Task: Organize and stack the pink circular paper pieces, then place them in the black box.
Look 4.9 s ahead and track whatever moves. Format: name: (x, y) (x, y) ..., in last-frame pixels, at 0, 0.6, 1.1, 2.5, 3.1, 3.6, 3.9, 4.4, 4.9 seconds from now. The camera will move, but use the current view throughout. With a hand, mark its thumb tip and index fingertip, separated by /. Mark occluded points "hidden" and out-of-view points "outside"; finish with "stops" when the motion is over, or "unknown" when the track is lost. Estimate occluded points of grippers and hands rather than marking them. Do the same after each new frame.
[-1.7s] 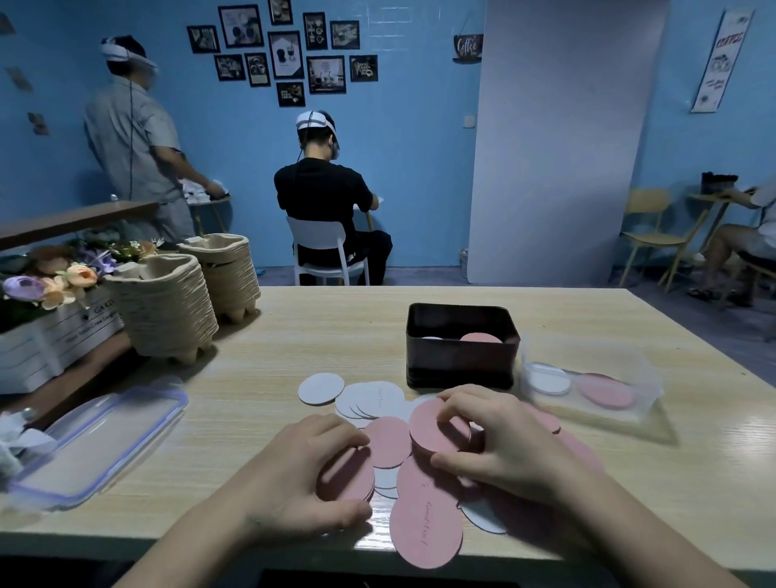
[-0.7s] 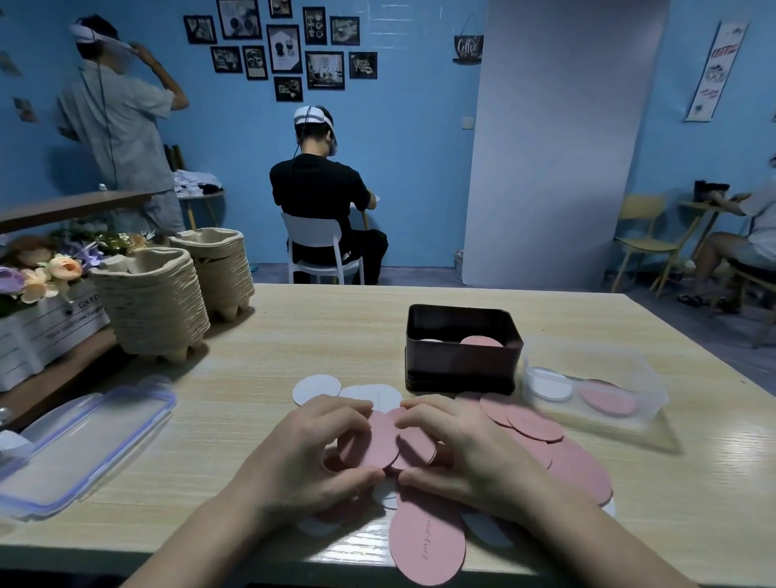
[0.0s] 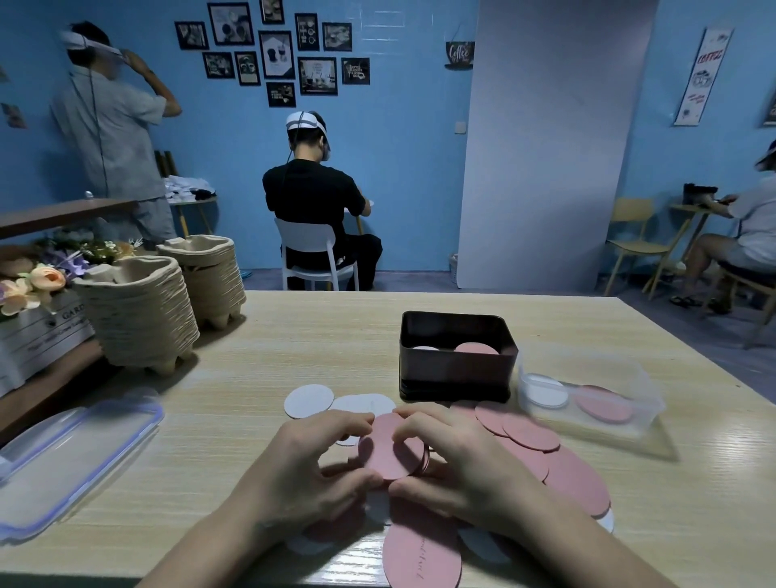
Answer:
stack of pink paper circles: (398, 447) (394, 454) (400, 460) (416, 406) (419, 406) (436, 387) (476, 317) (480, 330) (475, 344)
pink paper circle: (336, 521) (336, 521) (327, 506) hidden hidden hidden hidden hidden hidden
left hand: (376, 474)/(371, 433) (371, 482)/(373, 440) (340, 544)/(350, 471) (411, 426)/(409, 388) (401, 423)/(402, 400) (405, 402)/(406, 377) (415, 352)/(414, 340) (412, 368)/(415, 349) (398, 365)/(403, 345)
right hand: (389, 484)/(402, 447) (388, 493)/(407, 460) (395, 505)/(415, 468) (415, 431)/(426, 404) (418, 434)/(428, 407) (433, 409)/(450, 386) (473, 333)/(488, 320) (471, 340)/(493, 332) (477, 333)/(485, 329)

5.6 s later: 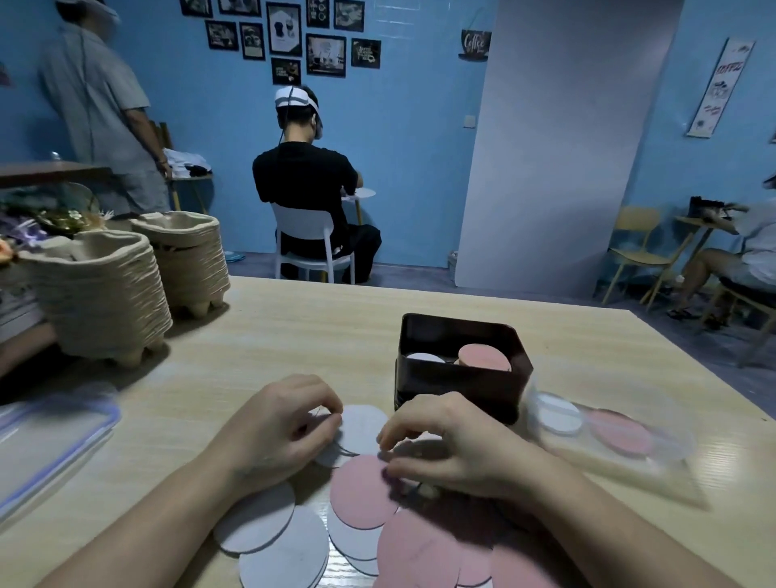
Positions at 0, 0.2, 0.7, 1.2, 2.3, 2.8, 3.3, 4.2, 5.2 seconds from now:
stack of pink paper circles: (365, 491) (365, 491) (368, 493) (432, 459) (494, 510) (463, 499) (459, 478) (488, 504) (472, 471)
pink paper circle with writing: outside outside outside outside (423, 497) (441, 491) hidden hidden hidden
pink paper circle with writing: (418, 548) (418, 548) (418, 548) (418, 548) (418, 548) (418, 548) (418, 548) (410, 548) (443, 463)
left hand: (337, 416)/(337, 420) (333, 410)/(333, 417) (335, 410)/(330, 422) (340, 440)/(339, 446) (431, 552)/(443, 474) (454, 539)/(452, 474) (441, 520)/(449, 453) outside/(433, 530) (436, 502)/(438, 444)
right hand: (388, 457)/(384, 443) (409, 483)/(364, 462) (418, 491)/(350, 464) (454, 492)/(423, 423) (490, 573)/(486, 464) (458, 551)/(457, 445) (470, 514)/(477, 492) (481, 559)/(501, 516) (473, 513)/(487, 493)

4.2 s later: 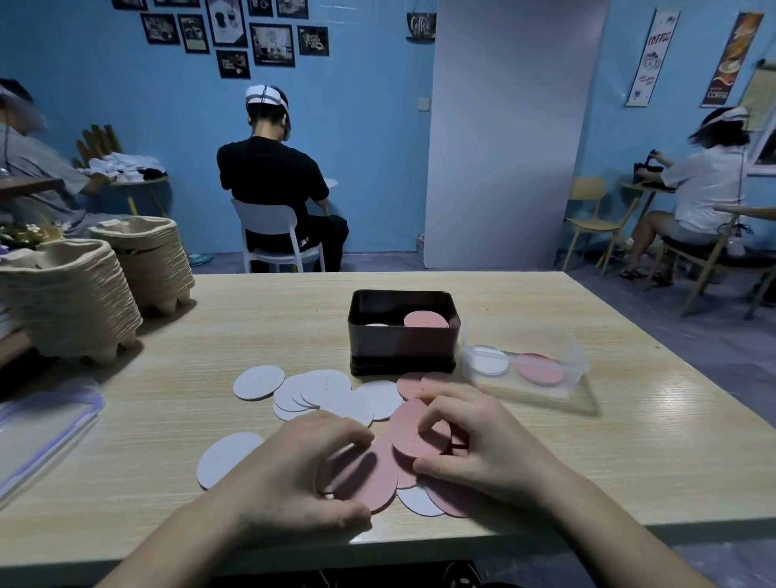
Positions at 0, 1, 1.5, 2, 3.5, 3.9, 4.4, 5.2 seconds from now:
stack of pink paper circles: (420, 429) (406, 404) (410, 411) (476, 404) (464, 412) (447, 405) (440, 409) (499, 410)
pink paper circle with writing: (365, 475) (390, 407) hidden hidden hidden hidden hidden hidden
pink paper circle: (453, 491) (453, 491) (453, 491) (453, 491) (434, 408) (435, 406) hidden hidden
left hand: (364, 514)/(374, 451) (377, 431)/(378, 388) (393, 437)/(399, 391) (425, 449)/(430, 418) (433, 440)/(429, 402) (430, 427)/(424, 386) (422, 435)/(429, 391) (479, 444)/(448, 398)
right hand: (412, 466)/(429, 435) (404, 433)/(416, 418) (403, 444)/(409, 412) (464, 434)/(474, 412) (448, 444)/(460, 426) (440, 439)/(457, 421) (434, 442)/(445, 414) (483, 438)/(491, 408)

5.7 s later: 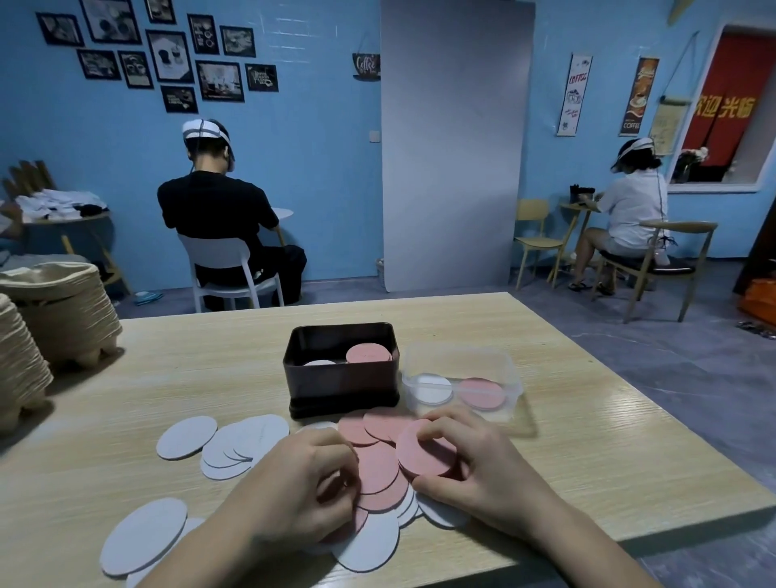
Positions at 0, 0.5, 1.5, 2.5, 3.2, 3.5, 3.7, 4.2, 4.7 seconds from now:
stack of pink paper circles: (427, 450) (420, 449) (385, 444) (373, 440) (367, 331) (365, 340) (364, 349) stops
pink paper circle: (373, 467) (363, 470) (372, 443) hidden hidden hidden hidden hidden hidden
left hand: (356, 490)/(353, 486) (377, 494)/(342, 466) (365, 473)/(358, 432) (365, 468)/(356, 424) (306, 392)/(307, 361) (307, 399)/(307, 363) (307, 405)/(309, 362) (339, 403)/(342, 403) (379, 438)/(377, 432)
right hand: (415, 484)/(421, 444) (407, 485)/(415, 445) (380, 476)/(396, 456) (371, 466)/(379, 438) (362, 345)/(379, 333) (355, 352)/(380, 343) (353, 350)/(373, 341) (394, 381)/(396, 383) (403, 439)/(433, 429)

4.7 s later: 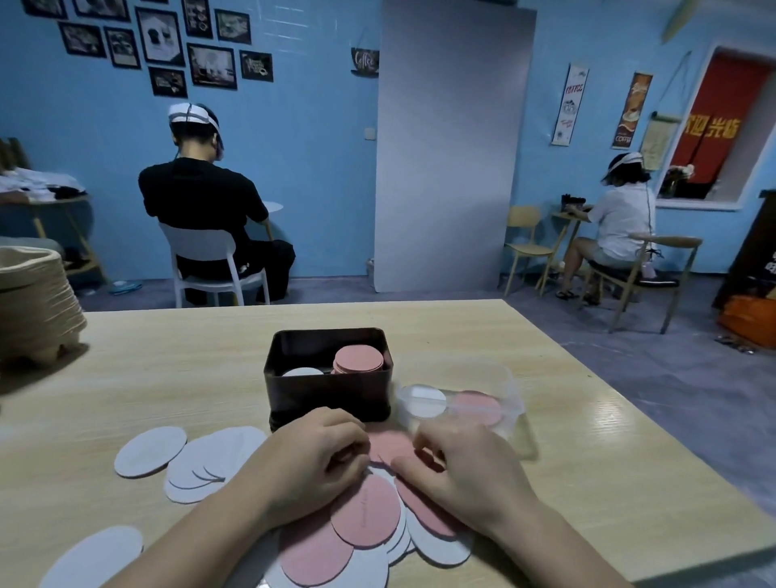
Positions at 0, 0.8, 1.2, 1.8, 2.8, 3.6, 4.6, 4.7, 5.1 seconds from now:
pink paper circle with writing: (403, 453) (401, 460) (402, 456) (374, 447) (378, 449) (393, 453) (402, 441) stops
pink paper circle with writing: (396, 449) (375, 449) (347, 432) (374, 448) hidden hidden hidden hidden hidden
left hand: (369, 457)/(366, 450) (372, 473)/(339, 456) (338, 457)/(320, 430) (367, 479)/(351, 440) (358, 474)/(362, 454) (358, 468)/(330, 449) (374, 469)/(340, 454) (372, 472)/(337, 455) (353, 456)/(327, 440)
right hand: (396, 461)/(428, 448) (392, 491)/(418, 465) (391, 485)/(414, 447) (369, 475)/(384, 424) (373, 490)/(379, 448) (381, 484)/(403, 466) (390, 469)/(409, 447) (389, 472)/(408, 448) (388, 472)/(399, 437)

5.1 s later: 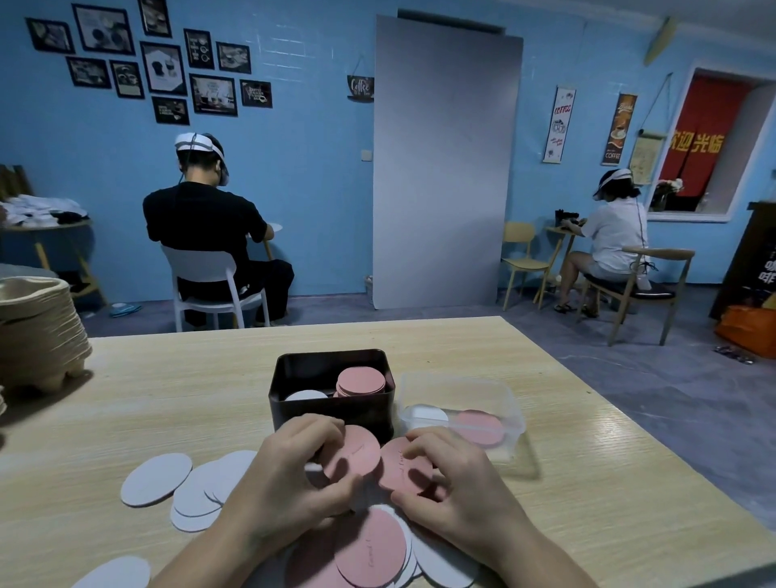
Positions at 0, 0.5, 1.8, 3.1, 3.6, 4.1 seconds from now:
pink paper circle with writing: (405, 467) (390, 467) (389, 468) (426, 516) (393, 512) (393, 518)
pink paper circle: (352, 455) (376, 465) hidden hidden hidden hidden
pink paper circle with writing: (370, 547) (370, 547) (370, 547) (364, 514) (381, 510) hidden
left hand: (357, 479)/(332, 463) (378, 492)/(364, 455) (378, 494)/(375, 463) (369, 556)/(364, 502) (367, 554)/(366, 488) (364, 552)/(383, 501)
right hand: (392, 495)/(402, 459) (387, 492)/(392, 476) (382, 506)/(395, 478) (415, 558)/(415, 511) (392, 551)/(400, 519) (392, 564)/(407, 528)

